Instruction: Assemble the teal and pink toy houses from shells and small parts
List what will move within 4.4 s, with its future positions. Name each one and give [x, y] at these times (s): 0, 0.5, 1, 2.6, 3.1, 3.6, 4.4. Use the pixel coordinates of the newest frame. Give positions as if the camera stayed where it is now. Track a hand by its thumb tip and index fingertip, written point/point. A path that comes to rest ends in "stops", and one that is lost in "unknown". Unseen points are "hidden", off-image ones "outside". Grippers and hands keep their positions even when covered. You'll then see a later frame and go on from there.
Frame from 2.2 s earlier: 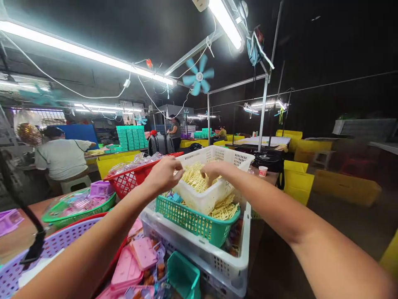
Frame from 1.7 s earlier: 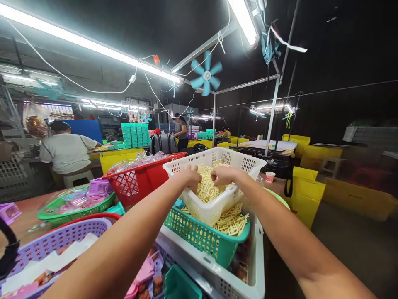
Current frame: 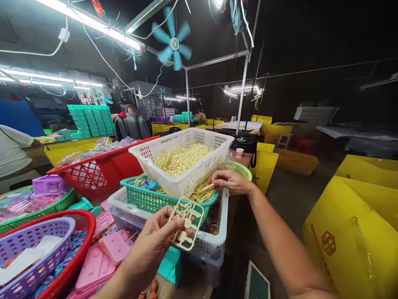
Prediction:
bunch of pale yellow plastic part frames: [185, 223] [171, 223] [106, 262] [150, 200] [172, 157] [136, 167] outside
left hand: [188, 217]/[177, 224] [168, 222]/[158, 228] [96, 268]/[97, 262] [148, 181]/[156, 172] unknown
right hand: [214, 183]/[214, 185] [198, 184]/[201, 194] [133, 228]/[140, 232] unknown

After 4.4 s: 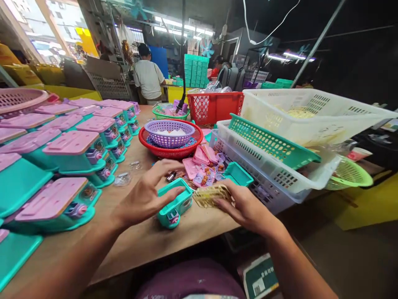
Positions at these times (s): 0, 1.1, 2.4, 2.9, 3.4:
bunch of pale yellow plastic part frames: [211, 196] [153, 160] [149, 177] [150, 175] [149, 164]
left hand: [183, 186]/[184, 164] [142, 153]/[143, 151] [174, 131]/[171, 130] [173, 135]/[170, 135] [165, 118]/[163, 124]
right hand: [214, 198]/[212, 191] [160, 163]/[155, 159] [156, 181]/[155, 174] [156, 180]/[154, 173] [156, 170]/[154, 165]

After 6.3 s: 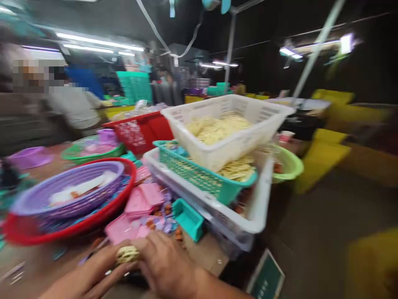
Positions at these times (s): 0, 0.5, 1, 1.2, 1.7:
bunch of pale yellow plastic part frames: [127, 254] [120, 279] [124, 272] [125, 271] [123, 280]
bunch of pink plastic lids: [145, 199] [155, 196] [153, 190] [148, 188] [147, 213]
right hand: [144, 264]/[138, 248] [132, 278]/[122, 268] [134, 276]/[127, 264] [135, 274]/[127, 263] [133, 281]/[126, 275]

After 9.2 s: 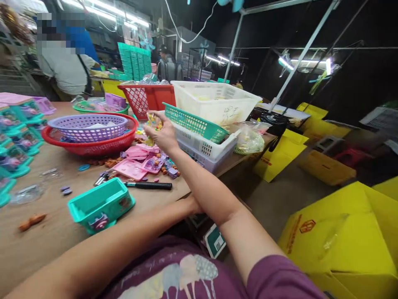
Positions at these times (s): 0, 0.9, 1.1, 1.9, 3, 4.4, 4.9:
bunch of pale yellow plastic part frames: [202, 164] [91, 171] [91, 169] [92, 186] [101, 196] [116, 189] [118, 187]
teal toy house shell: [101, 205] [101, 205] [101, 205] [101, 205] [104, 204] [120, 195] [119, 195]
handful of small multicolored toy parts: [153, 125] [141, 153] stops
right hand: [140, 123]/[147, 110] [146, 172]/[151, 171] [115, 177]/[119, 159] [108, 189]/[110, 186] [107, 189]/[110, 188] [115, 174]/[113, 171] [126, 182]/[127, 179]

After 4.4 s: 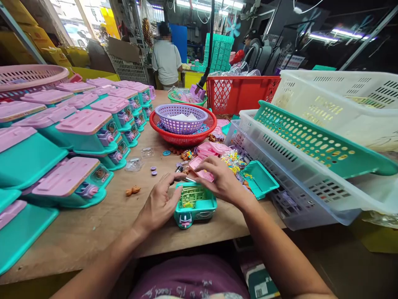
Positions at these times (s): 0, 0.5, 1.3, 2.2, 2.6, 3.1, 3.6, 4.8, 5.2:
teal toy house shell: [195, 205] [195, 206] [194, 201] [173, 213] [182, 222] [175, 225] [184, 227] [193, 218] [178, 213]
pink toy house lid: hidden hidden [209, 152] [185, 193] [190, 200] [184, 206] [189, 203] [204, 199] [189, 210]
left hand: [183, 185]/[187, 177] [189, 191]/[192, 192] [190, 220]/[186, 172] [182, 216]/[180, 178] [175, 187]/[184, 183] [178, 186]/[181, 182] [177, 221]/[182, 179] [191, 241]/[189, 185] [191, 235]/[186, 185]
right hand: [196, 180]/[194, 174] [201, 191]/[203, 187] [215, 161]/[210, 142] [175, 216]/[180, 179] [188, 225]/[187, 179] [177, 229]/[183, 183] [187, 231]/[179, 186] [223, 211]/[184, 182] [182, 226]/[176, 191]

